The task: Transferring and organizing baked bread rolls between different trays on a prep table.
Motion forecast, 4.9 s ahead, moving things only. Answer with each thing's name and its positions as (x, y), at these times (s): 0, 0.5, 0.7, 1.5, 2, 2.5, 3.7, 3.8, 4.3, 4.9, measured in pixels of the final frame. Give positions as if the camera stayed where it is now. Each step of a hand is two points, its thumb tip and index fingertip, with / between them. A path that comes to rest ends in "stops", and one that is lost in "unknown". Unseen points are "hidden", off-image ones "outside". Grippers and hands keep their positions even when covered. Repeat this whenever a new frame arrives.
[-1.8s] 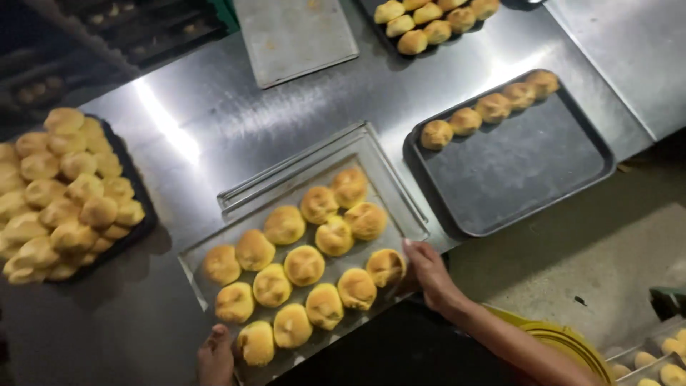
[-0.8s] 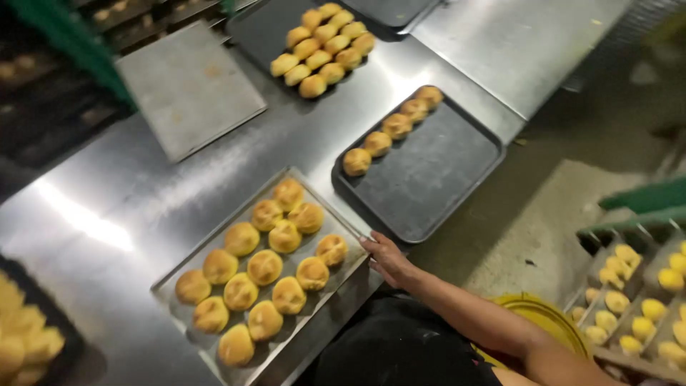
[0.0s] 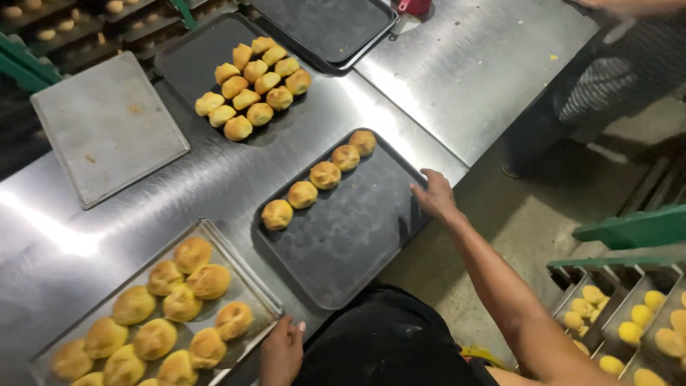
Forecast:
black plastic tray: (343, 220) (365, 196) (368, 198) (378, 203) stops
row of five bread rolls: (177, 368) (177, 368) (177, 368) (177, 368) (177, 368) (266, 319) (252, 325) (253, 320) (256, 311) (335, 171)
left hand: (302, 323)/(290, 315) (334, 272)/(332, 285) (333, 273)/(331, 284) (465, 104)/(438, 88) (242, 327)/(236, 316) (218, 380)/(196, 337) (241, 379)/(216, 335) (240, 377)/(209, 335) (239, 361)/(221, 324) (313, 195)/(308, 165)
right hand: (410, 186)/(421, 170) (412, 153)/(422, 143) (416, 159)/(427, 148) (398, 174)/(387, 154) (350, 227)/(341, 213) (278, 328)/(259, 288) (295, 319)/(267, 281) (291, 315)/(268, 279) (291, 299)/(268, 277) (371, 165)/(354, 140)

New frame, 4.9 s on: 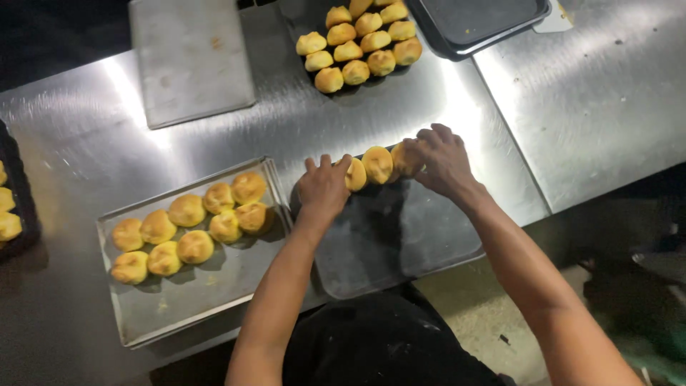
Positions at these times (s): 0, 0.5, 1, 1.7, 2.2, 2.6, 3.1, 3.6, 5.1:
row of five bread rolls: (377, 165) (381, 147) (384, 144) (440, 131) stops
row of five bread rolls: (188, 210) (188, 210) (188, 210) (188, 210) (226, 173) (226, 177) (227, 174) (209, 166) (456, 152)
left hand: (343, 188)/(347, 157) (352, 184)/(340, 137) (350, 171)/(342, 136) (296, 212)/(282, 188) (200, 202)/(186, 167) (206, 197)/(203, 176) (203, 206)/(198, 170) (183, 202)/(174, 172) (402, 190)/(396, 158)
right hand: (414, 175)/(404, 144) (440, 156)/(430, 112) (443, 140)/(432, 113) (379, 175)/(379, 148) (260, 175)/(269, 145) (262, 184)/(266, 156) (258, 188)/(266, 154) (258, 173)/(243, 145) (472, 174)/(484, 142)

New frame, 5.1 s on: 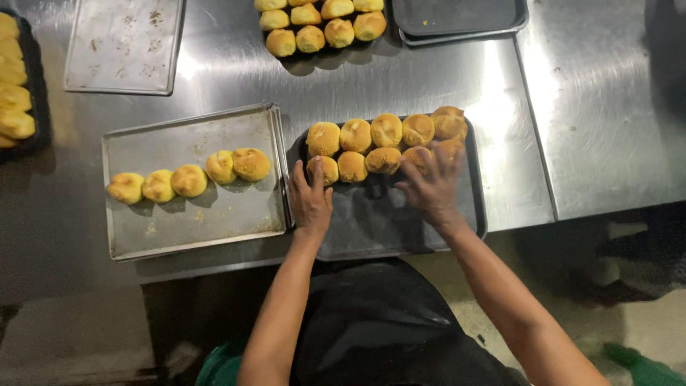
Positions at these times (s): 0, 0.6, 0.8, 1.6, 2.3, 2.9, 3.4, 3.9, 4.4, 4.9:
row of five bread rolls: (383, 161) (395, 166) (386, 163) (368, 163) stops
row of five bread rolls: (189, 180) (189, 180) (189, 180) (189, 180) (208, 183) (183, 183) (313, 195) (367, 177) (360, 183) (362, 183)
left hand: (328, 191)/(317, 159) (338, 192)/(328, 161) (356, 200)/(346, 163) (180, 213)/(158, 181) (164, 203)/(163, 173) (144, 203)/(134, 179) (266, 202)/(269, 183) (330, 192)/(331, 171) (302, 208)/(306, 174) (304, 203)/(289, 177)
right hand: (397, 185)/(405, 156) (406, 188)/(416, 161) (415, 188)/(430, 158) (270, 198)/(261, 159) (216, 189)/(219, 158) (194, 186)/(192, 159) (338, 211)/(343, 182) (403, 193)/(405, 167) (396, 200)/(408, 166) (395, 204)/(413, 171)

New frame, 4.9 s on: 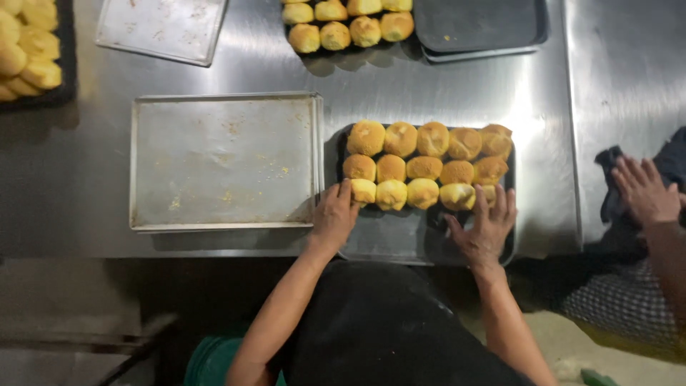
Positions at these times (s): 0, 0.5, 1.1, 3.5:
row of five bread rolls: (422, 194) (406, 204) stops
left hand: (358, 206)/(348, 179) (350, 215)/(342, 184) (237, 200)/(230, 179) (230, 206)/(232, 196)
right hand: (448, 216)/(477, 188) (421, 211)/(445, 185) (312, 188)/(318, 162) (355, 287)/(359, 283)

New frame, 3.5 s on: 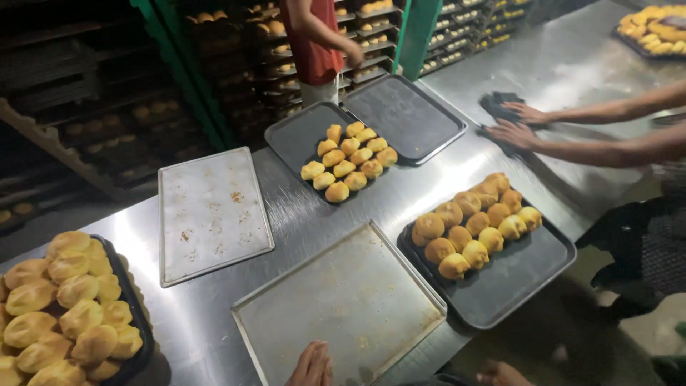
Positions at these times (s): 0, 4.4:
left hand: (327, 358)/(323, 345) (324, 381)/(320, 364)
right hand: (475, 371)/(474, 365) outside

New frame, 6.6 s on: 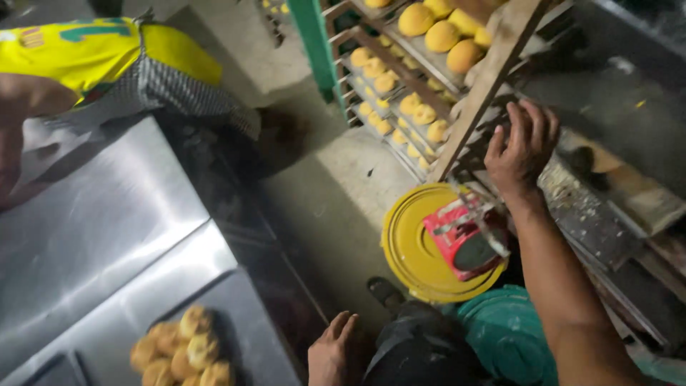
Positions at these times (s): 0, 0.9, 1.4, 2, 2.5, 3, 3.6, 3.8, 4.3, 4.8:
black plastic tray: (220, 343) (220, 343) (220, 343) (220, 343) (220, 343) (220, 343) (220, 343) (220, 343) (220, 343) (241, 263)
row of five bread rolls: (152, 365) (152, 365) (152, 365) (152, 365) (152, 365) (152, 365) (152, 365) (152, 365) (152, 365) (171, 271)
row of five bread rolls: (182, 368) (182, 368) (182, 368) (182, 368) (182, 368) (182, 368) (182, 368) (182, 368) (182, 368) (206, 270)
row of five bread rolls: (209, 365) (209, 365) (209, 365) (209, 365) (209, 365) (209, 365) (209, 365) (209, 365) (209, 365) (235, 265)
metal baking tray: (423, 120) (423, 120) (423, 120) (491, 73) (379, 111) (382, 143) outside outside outside outside
left hand: (356, 338)/(356, 316) (441, 208)/(443, 198) (457, 153)/(454, 162) (435, 151)/(438, 165) (340, 180)/(347, 180) (337, 240)/(351, 234) outside outside outside (314, 340)/(325, 333)
right hand: (500, 128)/(512, 109) (586, 60)/(652, 34) (663, 134)/outside outside (563, 27)/(622, 14) (447, 78)/(438, 89) (340, 270)/(340, 284) (240, 370)/(259, 373) (209, 320)/(204, 299) (269, 177)/(265, 164)

